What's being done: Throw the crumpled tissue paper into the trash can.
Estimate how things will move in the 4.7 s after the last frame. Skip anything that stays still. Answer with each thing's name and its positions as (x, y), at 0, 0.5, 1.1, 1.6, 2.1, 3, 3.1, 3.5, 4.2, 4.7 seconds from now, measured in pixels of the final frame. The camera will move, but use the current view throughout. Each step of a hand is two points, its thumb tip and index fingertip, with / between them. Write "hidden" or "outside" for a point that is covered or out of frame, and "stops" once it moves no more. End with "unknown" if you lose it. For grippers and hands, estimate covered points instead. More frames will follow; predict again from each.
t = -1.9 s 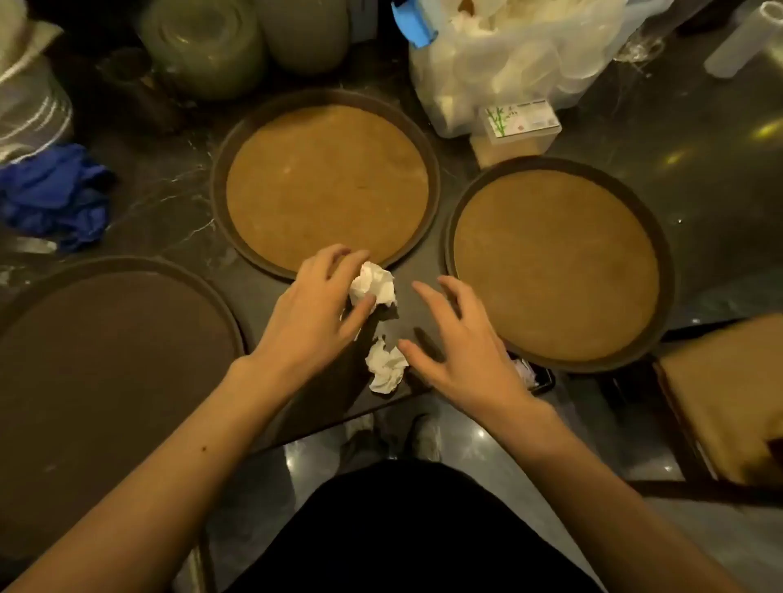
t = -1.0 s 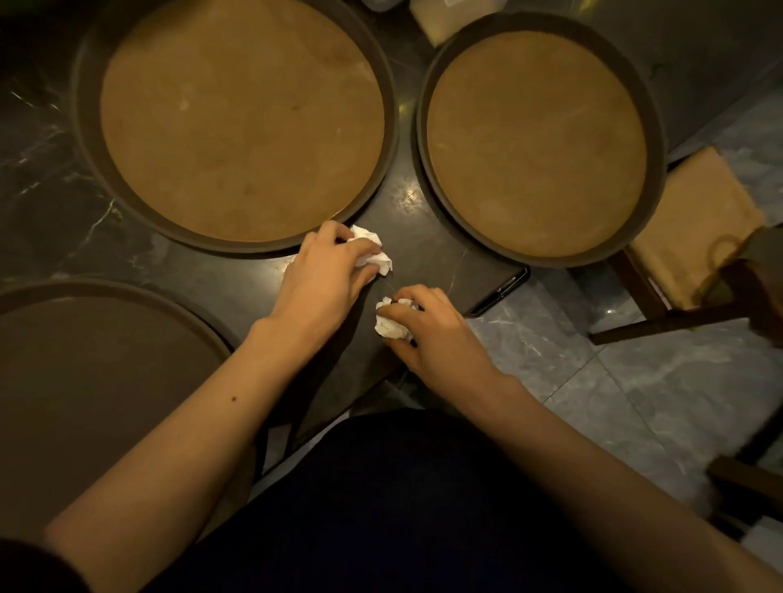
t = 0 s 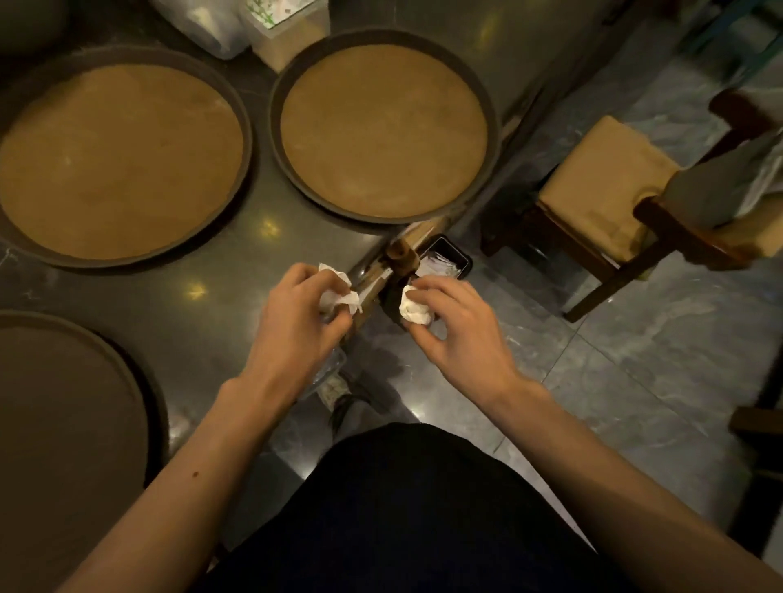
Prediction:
crumpled white tissue: (339, 291) (573, 380) (562, 293) (548, 251) (509, 250) (435, 281) (435, 281) (431, 283) (443, 275) (443, 275)
crumpled white tissue: (416, 306) (671, 398) (626, 298) (596, 247) (539, 243) (456, 264) (455, 264) (455, 265) hidden hidden
left hand: (356, 309)/(357, 294) (580, 397)/(585, 375) (570, 304)/(567, 291) (560, 253)/(552, 246) (519, 250)/(509, 246) (440, 278)/(432, 275) (439, 277)/(431, 274) (437, 282)/(427, 275) (460, 278)/(449, 277) (507, 266)/(492, 264)
right hand: (417, 326)/(419, 300) (648, 403)/(652, 381) (617, 306)/(617, 289) (592, 254)/(585, 242) (539, 251)/(532, 241) (457, 268)/(451, 260) (455, 268)/(449, 258) (454, 272)/(451, 255) (487, 270)/(481, 258) (530, 266)/(518, 254)

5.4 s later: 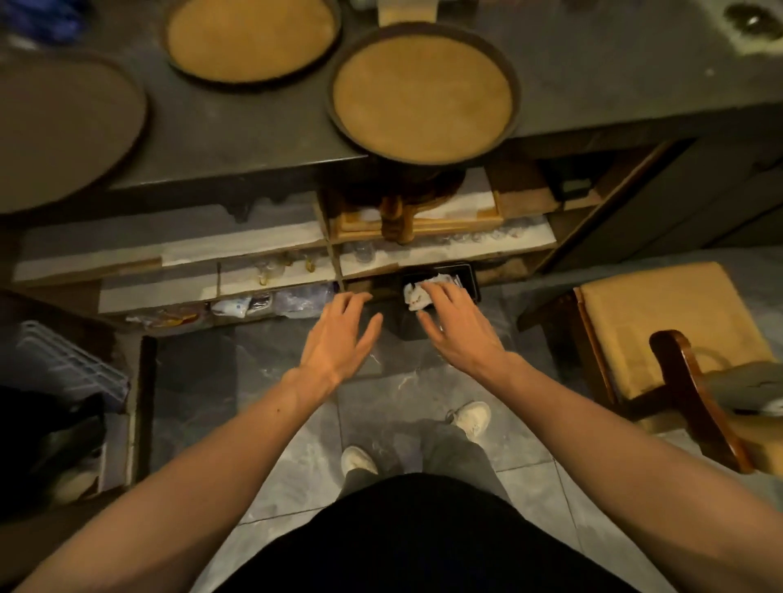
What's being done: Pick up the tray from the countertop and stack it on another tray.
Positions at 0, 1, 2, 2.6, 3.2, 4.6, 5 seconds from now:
round tray with tan liner: (423, 94) (423, 94) (423, 94) (422, 105) (422, 102) (266, 200) (130, 259)
left hand: (375, 315)/(365, 295) (389, 81)/(365, 54) (365, 86)/(325, 76) (364, 85)/(319, 83) (358, 81)/(312, 74) (162, 232)/(70, 259) outside
right hand: (416, 310)/(420, 282) (449, 86)/(463, 40) (484, 80)/(512, 57) (487, 88)/(520, 76) (490, 71)/(524, 62) (319, 120)/(335, 82) (191, 166)/(218, 119)

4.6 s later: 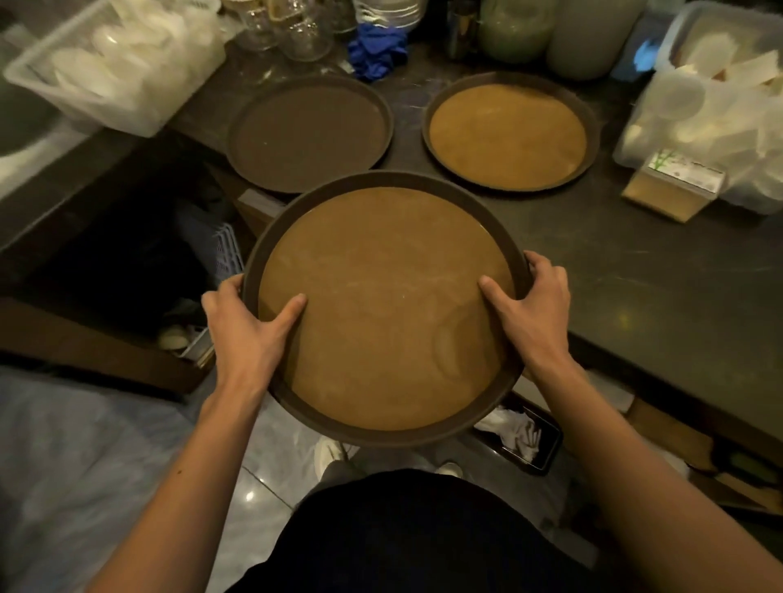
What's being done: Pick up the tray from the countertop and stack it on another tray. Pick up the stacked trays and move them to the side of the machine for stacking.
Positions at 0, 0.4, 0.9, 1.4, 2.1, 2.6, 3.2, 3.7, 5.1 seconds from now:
round tray with tan liner: (387, 308) (272, 285) (246, 237) (289, 180) (303, 142) (306, 140) (306, 139) stops
left hand: (297, 291)/(236, 270) (184, 269)/(134, 250) (172, 220)/(132, 204) (225, 159)/(189, 147) (257, 125)/(238, 111) (262, 124)/(242, 110) (263, 126)/(241, 109) (258, 123)/(242, 98) (446, 95)/(456, 73)
right hand: (478, 274)/(520, 245) (356, 248)/(402, 222) (322, 207)/(366, 189) (355, 153)/(390, 143) (357, 132)/(397, 130) (359, 131)/(398, 131) (362, 133)/(399, 131) (360, 139)/(394, 127) (507, 114)/(549, 96)

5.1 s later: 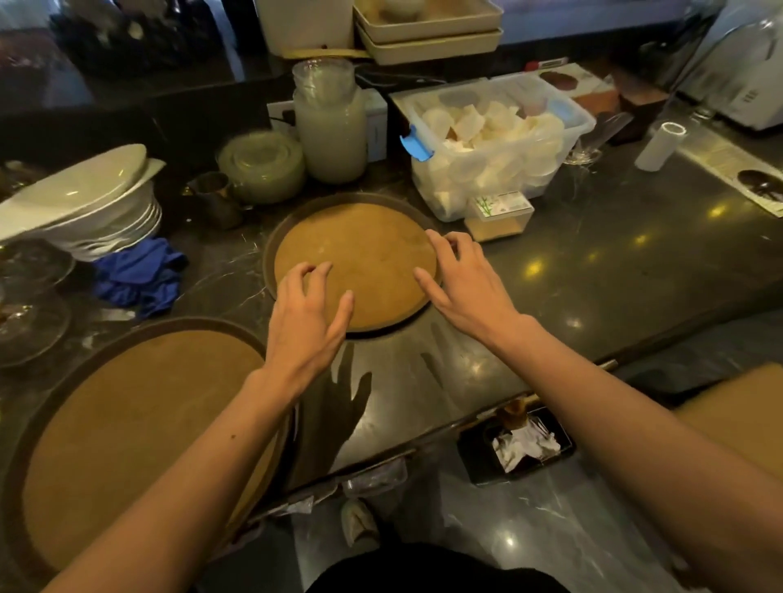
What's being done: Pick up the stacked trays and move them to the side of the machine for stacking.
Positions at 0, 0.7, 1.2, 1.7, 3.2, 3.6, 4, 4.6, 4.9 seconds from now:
round tray with scuffed tan liner: (356, 263) (356, 263) (358, 262) (361, 269) (176, 474) (174, 482) (177, 457) (174, 442) (174, 442)
left hand: (348, 293)/(327, 263) (328, 266)/(299, 248) (308, 272)/(259, 261) (309, 267)/(258, 268) (55, 547)/outside (56, 555)/outside (70, 520)/outside (72, 501)/outside (71, 501)/outside
right hand: (419, 270)/(434, 232) (418, 231)/(431, 204) (414, 237)/(432, 215) (410, 237)/(434, 222) (244, 391)/(272, 345) (236, 402)/(264, 356) (236, 381)/(265, 340) (230, 370)/(257, 329) (238, 360)/(260, 331)

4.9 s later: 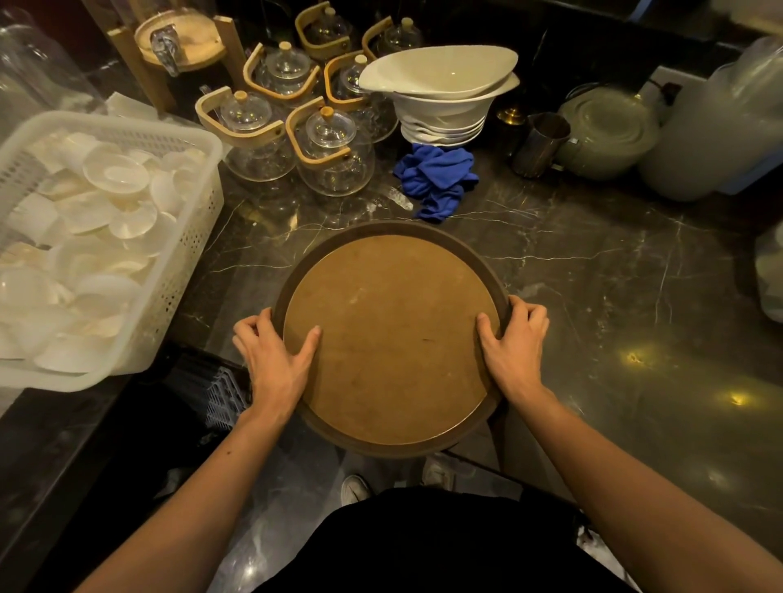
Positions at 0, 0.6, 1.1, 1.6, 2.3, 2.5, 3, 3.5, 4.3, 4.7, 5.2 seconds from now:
round tray with scuffed tan liner: (391, 337) (391, 338) (390, 338) (396, 338) (400, 341) (398, 371) outside outside hidden hidden hidden
left hand: (319, 330)/(269, 312) (317, 329)/(267, 306) (315, 371)/(257, 341) (332, 371)/(263, 358) (332, 371)/(283, 396) (327, 413)/(283, 441) outside outside unknown
right hand: (482, 313)/(510, 298) (493, 321)/(510, 316) (497, 323)/(522, 307) (471, 282)/(493, 255) (447, 271)/(461, 260) (441, 291)/(450, 274) (347, 466)/(357, 425) outside unknown

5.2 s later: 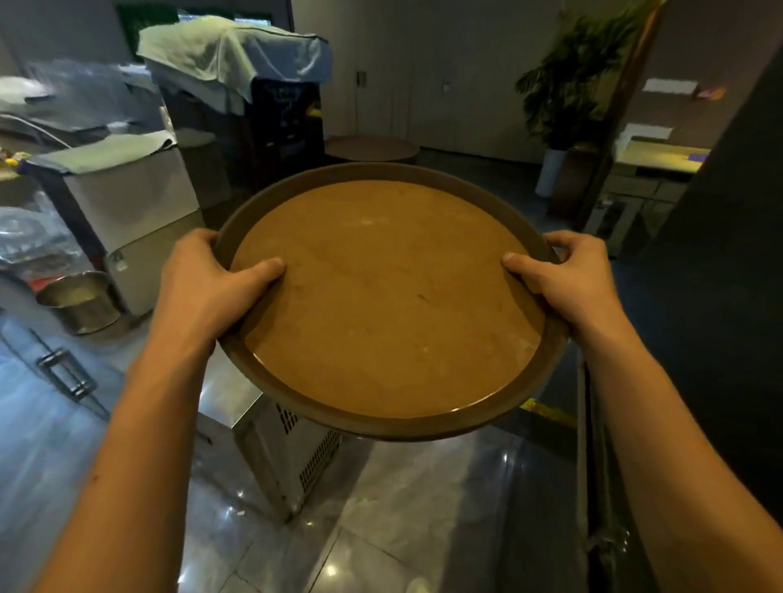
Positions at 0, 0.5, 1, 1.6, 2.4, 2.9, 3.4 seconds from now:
round tray with scuffed tan liner: (389, 300) (440, 210) (429, 169) (413, 154) (389, 154) (381, 152) (374, 153)
left hand: (289, 250)/(239, 228) (378, 179)/(346, 168) (387, 139)/(366, 136) (378, 136)/(362, 137) (358, 143)/(345, 148) (358, 139)/(343, 146) (351, 144)/(345, 151)
right hand: (504, 248)/(530, 230) (504, 177)/(524, 169) (480, 144)/(500, 140) (444, 132)/(450, 129) (410, 132)/(408, 129) (402, 131)/(397, 128) (395, 131)/(391, 129)

